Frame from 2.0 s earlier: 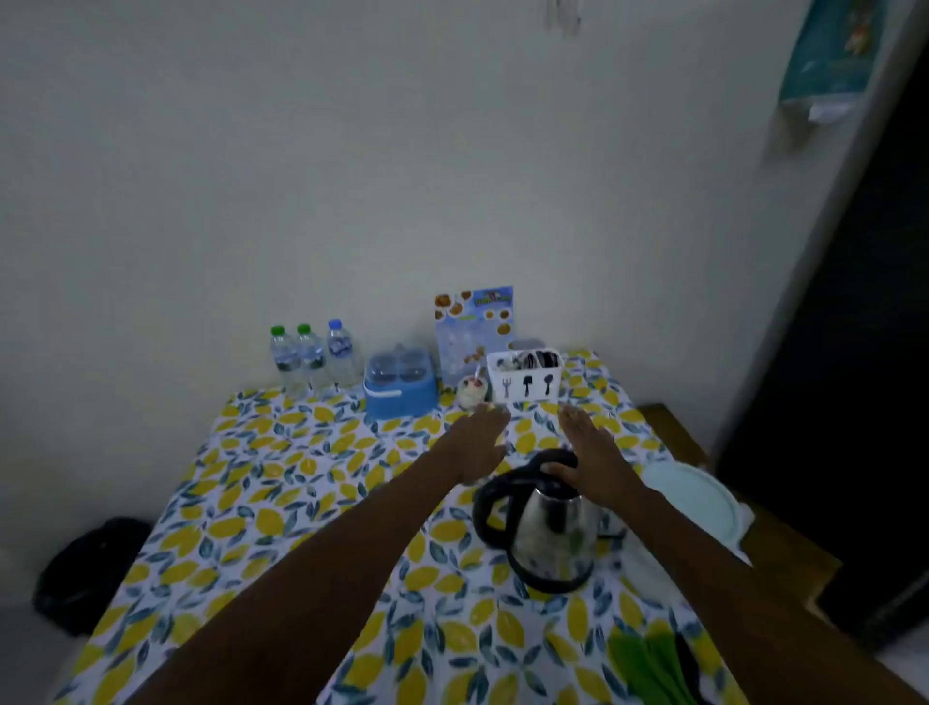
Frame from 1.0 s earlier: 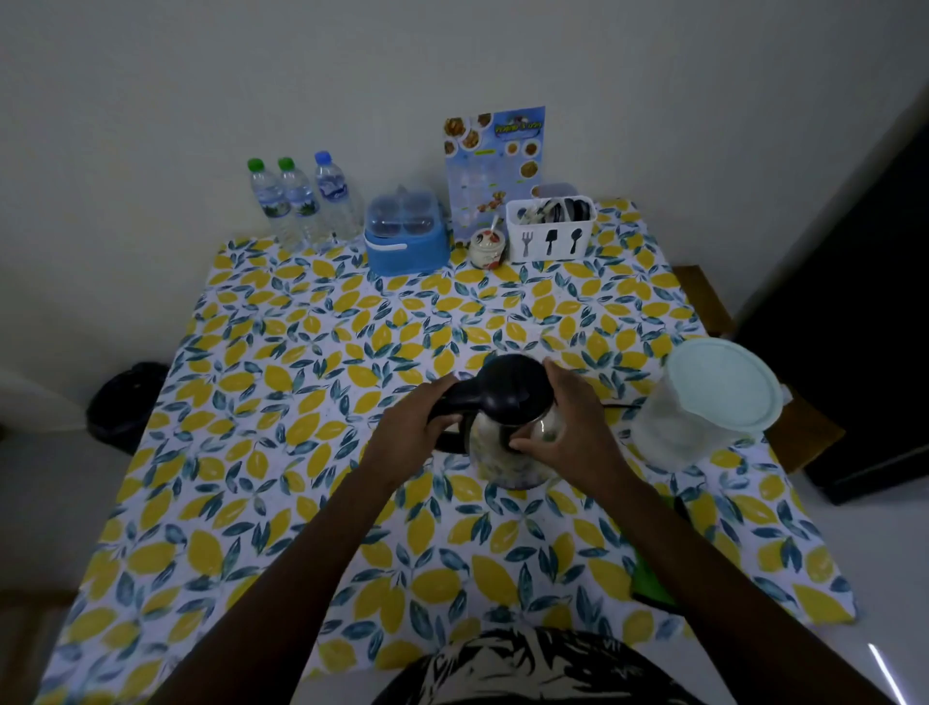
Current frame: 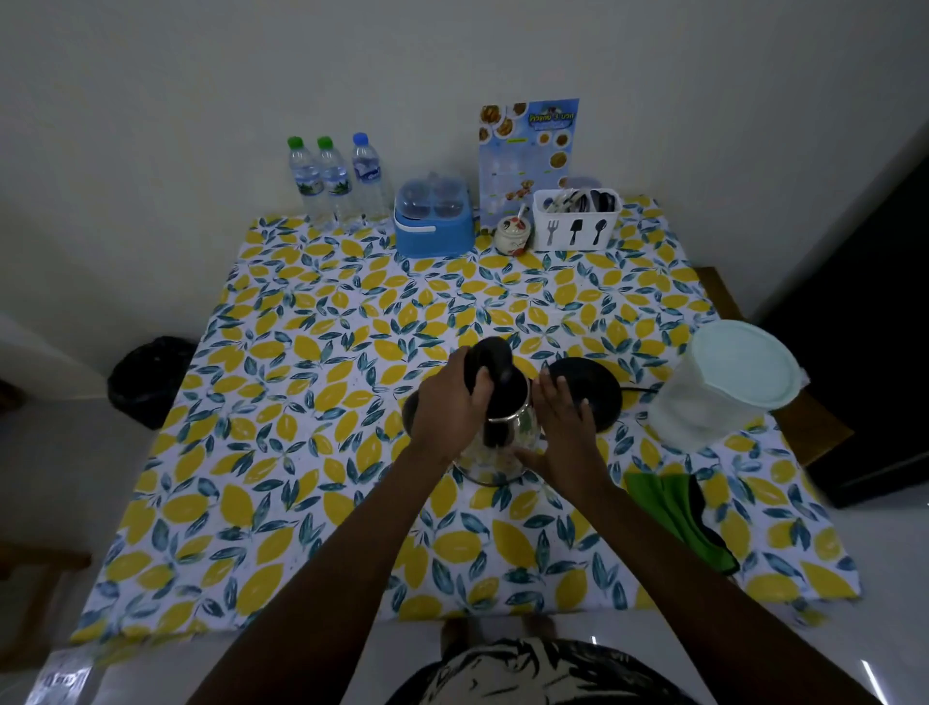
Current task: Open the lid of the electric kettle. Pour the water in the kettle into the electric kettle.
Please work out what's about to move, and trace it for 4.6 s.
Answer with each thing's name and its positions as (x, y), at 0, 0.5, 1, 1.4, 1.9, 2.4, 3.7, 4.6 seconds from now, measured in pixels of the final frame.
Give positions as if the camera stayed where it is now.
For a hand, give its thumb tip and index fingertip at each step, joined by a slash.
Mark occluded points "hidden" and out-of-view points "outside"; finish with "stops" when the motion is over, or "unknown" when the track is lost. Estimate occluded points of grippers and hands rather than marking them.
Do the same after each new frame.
translucent plastic pitcher with mint lid: (723, 387) (723, 387) (723, 387) (723, 387) (723, 393) (653, 359) (597, 340) (597, 340)
left hand: (485, 366)/(472, 349) (412, 365)/(396, 342) (602, 388)/(602, 354) (773, 422)/(761, 357) (742, 429)/(750, 376) (698, 403)/(694, 308) (618, 376)/(544, 312) (617, 371)/(540, 313)
right hand: (508, 447)/(536, 384) (504, 452)/(524, 389) (678, 444)/(713, 404) (830, 390)/(836, 377) (786, 376)/(777, 406) (713, 319)/(728, 358) (588, 281)/(618, 296) (584, 281)/(619, 296)

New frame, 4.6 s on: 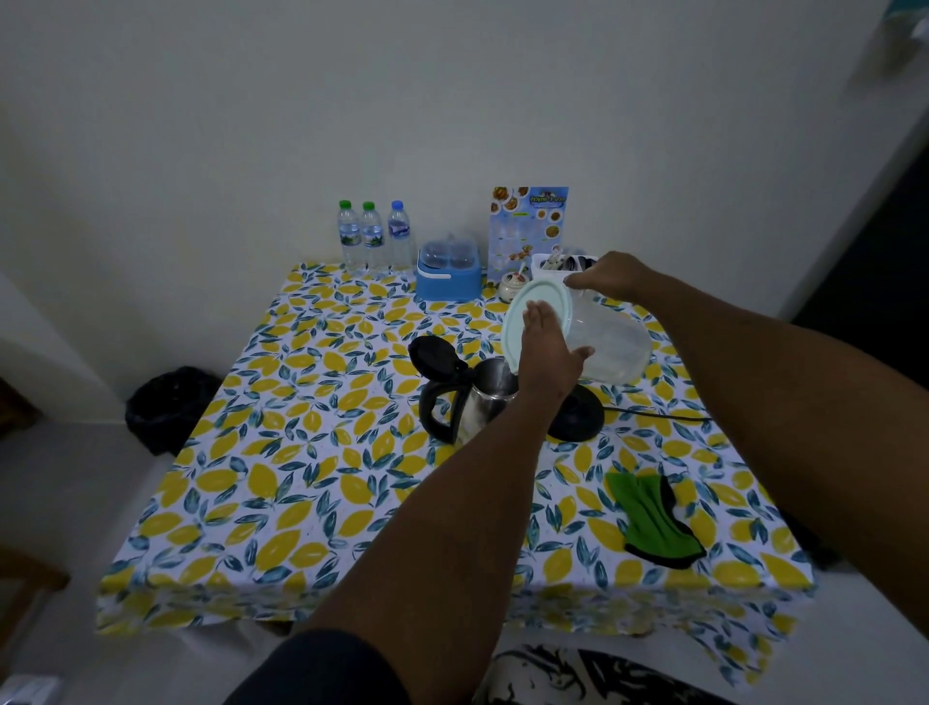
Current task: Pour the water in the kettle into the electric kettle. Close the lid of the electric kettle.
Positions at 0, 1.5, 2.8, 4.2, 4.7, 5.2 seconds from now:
steel electric kettle with black lid and handle: (485, 400) (485, 400) (485, 400) (495, 412) (500, 416) (498, 406)
translucent plastic pitcher with mint lid: (579, 336) (580, 333) (672, 388) (689, 400) stops
left hand: (593, 349)/(536, 308) (591, 348)/(536, 307) (696, 415)/(695, 357) (455, 358)/(423, 332) (505, 385)/(515, 377) (580, 442)/(586, 430)
right hand: (568, 284)/(593, 296) (563, 281)/(583, 288) (716, 371)/(716, 385) (517, 427)/(543, 387) (516, 427)/(538, 390) (596, 475)/(611, 451)

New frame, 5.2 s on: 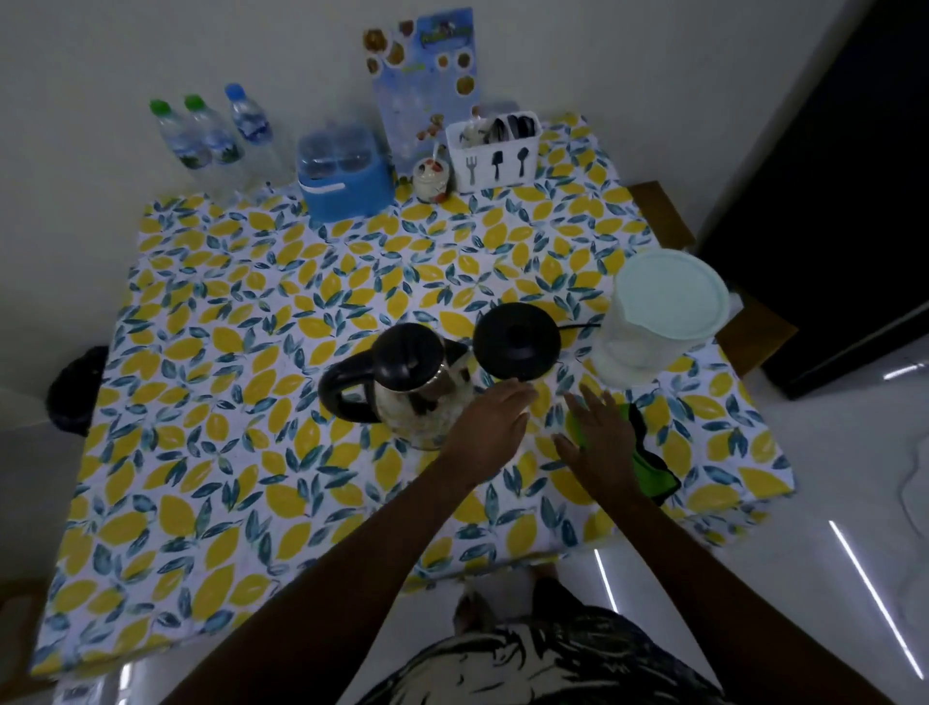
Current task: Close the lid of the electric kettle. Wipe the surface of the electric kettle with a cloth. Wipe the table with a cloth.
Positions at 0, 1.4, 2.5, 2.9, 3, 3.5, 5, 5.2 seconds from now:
steel electric kettle with black lid and handle: (417, 387) (396, 393) (415, 377) (416, 378) (416, 381) (417, 386) (393, 331) (393, 331)
green cloth with black edge: (639, 454) (374, 349) (412, 385) (423, 393) (426, 396) (439, 405) (432, 427) (396, 429)
left hand: (525, 412)/(531, 390) (353, 376)/(352, 364) (341, 389)/(350, 353) (345, 390)/(348, 352) (343, 390)/(347, 350) (347, 391)/(349, 356) (369, 467)/(341, 440) (368, 469)/(343, 438)
right hand: (552, 434)/(567, 396) (366, 377)/(376, 349) (436, 373)/(454, 375) unknown

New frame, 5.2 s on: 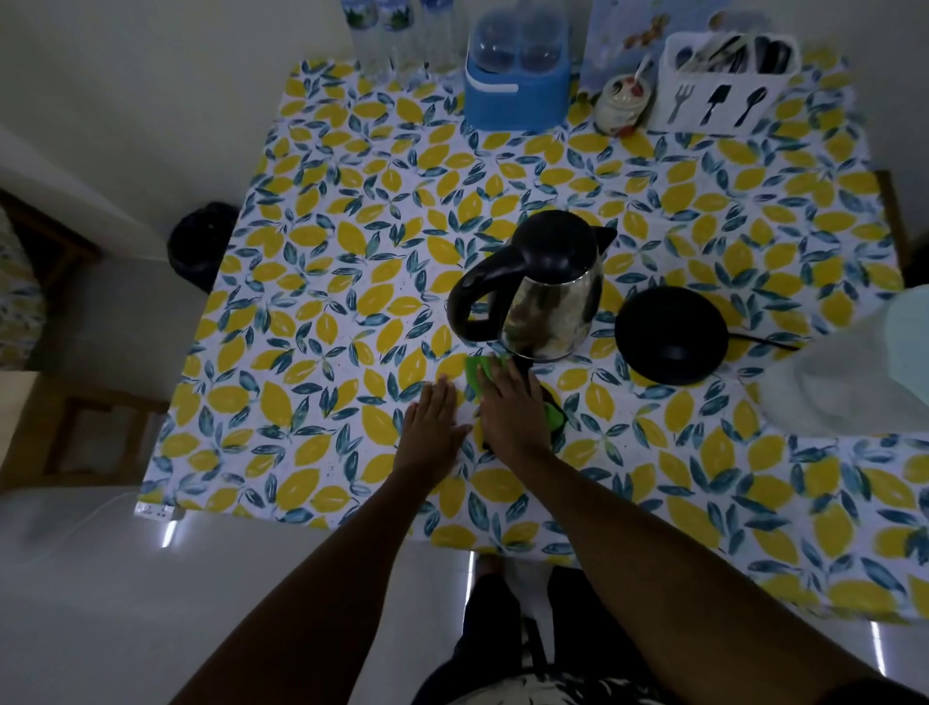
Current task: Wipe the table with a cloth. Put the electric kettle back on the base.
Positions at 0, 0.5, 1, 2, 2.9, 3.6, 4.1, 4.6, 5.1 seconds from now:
steel electric kettle with black lid and handle: (549, 288) (549, 288) (549, 288) (549, 288) (549, 288) (549, 288) (540, 293) (586, 284) (706, 290)
green cloth with black edge: (515, 395) (629, 402) (692, 396) (687, 394) (761, 486) (825, 501) stops
left hand: (468, 423)/(449, 381) (511, 423)/(503, 383) (600, 443)/(586, 395) (616, 448)/(600, 398) (620, 465)/(613, 417) (623, 435)/(616, 392) (494, 304)/(475, 263) (536, 269)/(537, 252) (678, 259)/(677, 236)
right hand: (482, 408)/(485, 369) (601, 404)/(607, 374) (666, 404)/(659, 363) (648, 412)/(634, 367) (705, 483)/(704, 444) (679, 447)/(690, 404) (537, 323)/(573, 237) (589, 307)/(633, 224) (710, 312)/(789, 228)

